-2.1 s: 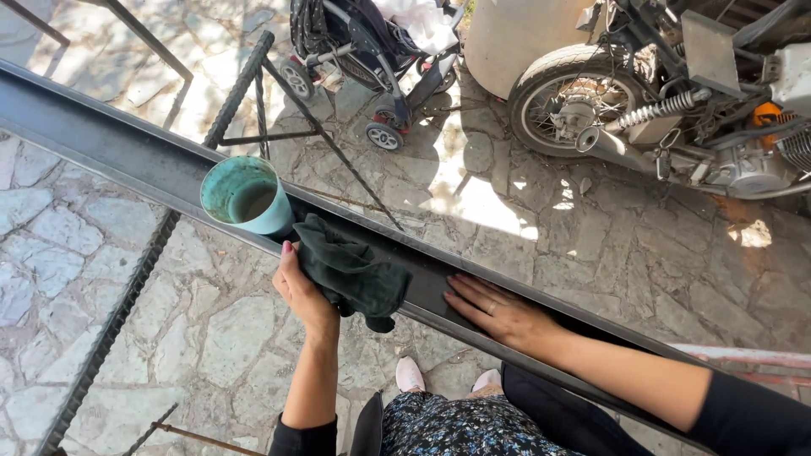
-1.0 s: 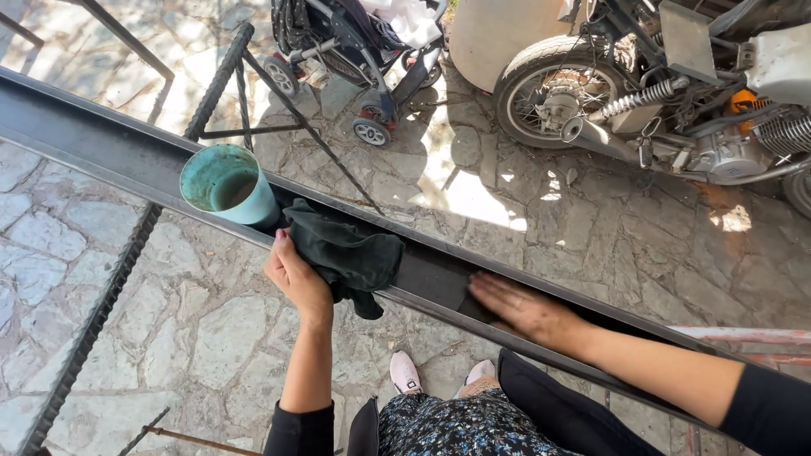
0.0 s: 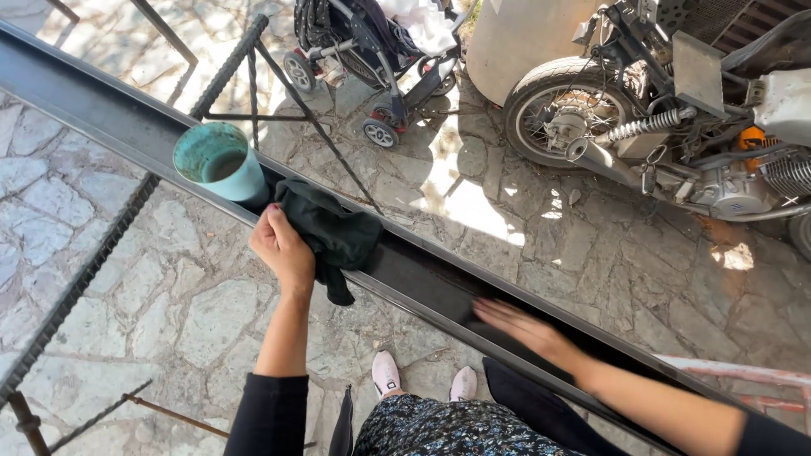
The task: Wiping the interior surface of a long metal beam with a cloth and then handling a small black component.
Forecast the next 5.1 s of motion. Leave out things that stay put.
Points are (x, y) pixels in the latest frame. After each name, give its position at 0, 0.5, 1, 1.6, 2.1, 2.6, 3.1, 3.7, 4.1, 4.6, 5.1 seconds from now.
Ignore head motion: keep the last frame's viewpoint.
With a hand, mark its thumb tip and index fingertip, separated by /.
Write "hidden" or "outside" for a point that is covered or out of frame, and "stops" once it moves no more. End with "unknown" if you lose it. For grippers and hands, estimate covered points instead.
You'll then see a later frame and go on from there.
small black abrasive sheet: (487, 322) (469, 318) (561, 363) (448, 298) (448, 291) (397, 263) hidden hidden hidden hidden (387, 266)
right hand: (510, 318)/(476, 310) (504, 340)/(461, 317) (582, 384)/(562, 355) (484, 315)/(445, 293) (486, 307)/(438, 282) (421, 285)/(392, 265) (402, 286)/(374, 261) (394, 283)/(369, 261) (388, 274)/(363, 262) (389, 273)/(361, 253) (426, 293)/(386, 266)

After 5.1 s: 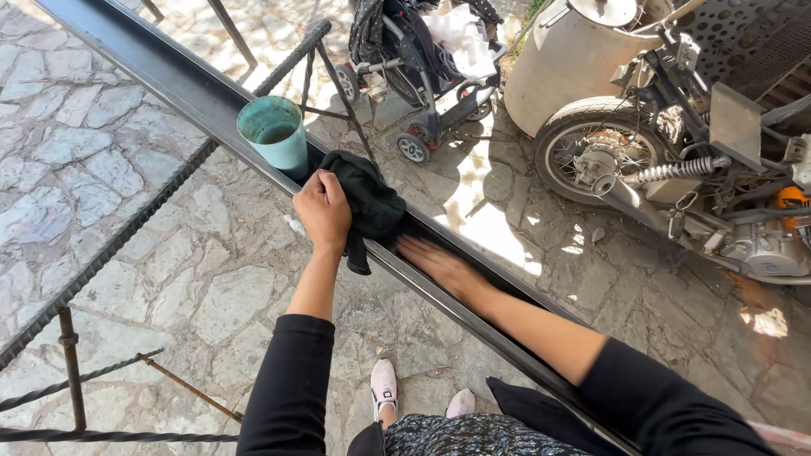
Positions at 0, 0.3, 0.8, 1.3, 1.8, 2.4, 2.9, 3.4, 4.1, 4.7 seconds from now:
small black abrasive sheet: (408, 251) (463, 292) (510, 327) (520, 333) (517, 329) (451, 275) (462, 292) (445, 276) (423, 255) (485, 304)
right hand: (441, 280)/(406, 253) (483, 313)/(449, 285) (526, 343)/(498, 315) (543, 350)/(513, 323) (547, 371)/(510, 323) (466, 301)/(442, 274) (481, 317)/(452, 293) (403, 269)/(389, 243) (444, 286)/(420, 260) (514, 341)/(474, 305)

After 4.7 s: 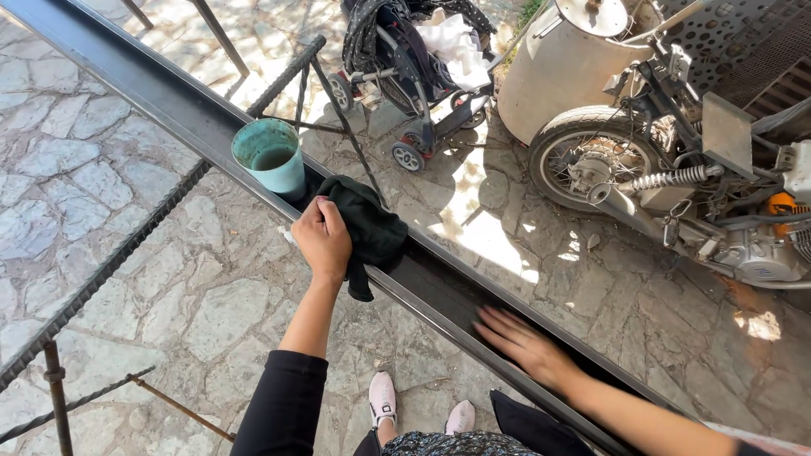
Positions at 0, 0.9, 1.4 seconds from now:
small black abrasive sheet: (488, 326) (402, 267) (525, 348)
right hand: (519, 365)/(477, 326) (419, 294)/(397, 273) (558, 372)/(510, 348)

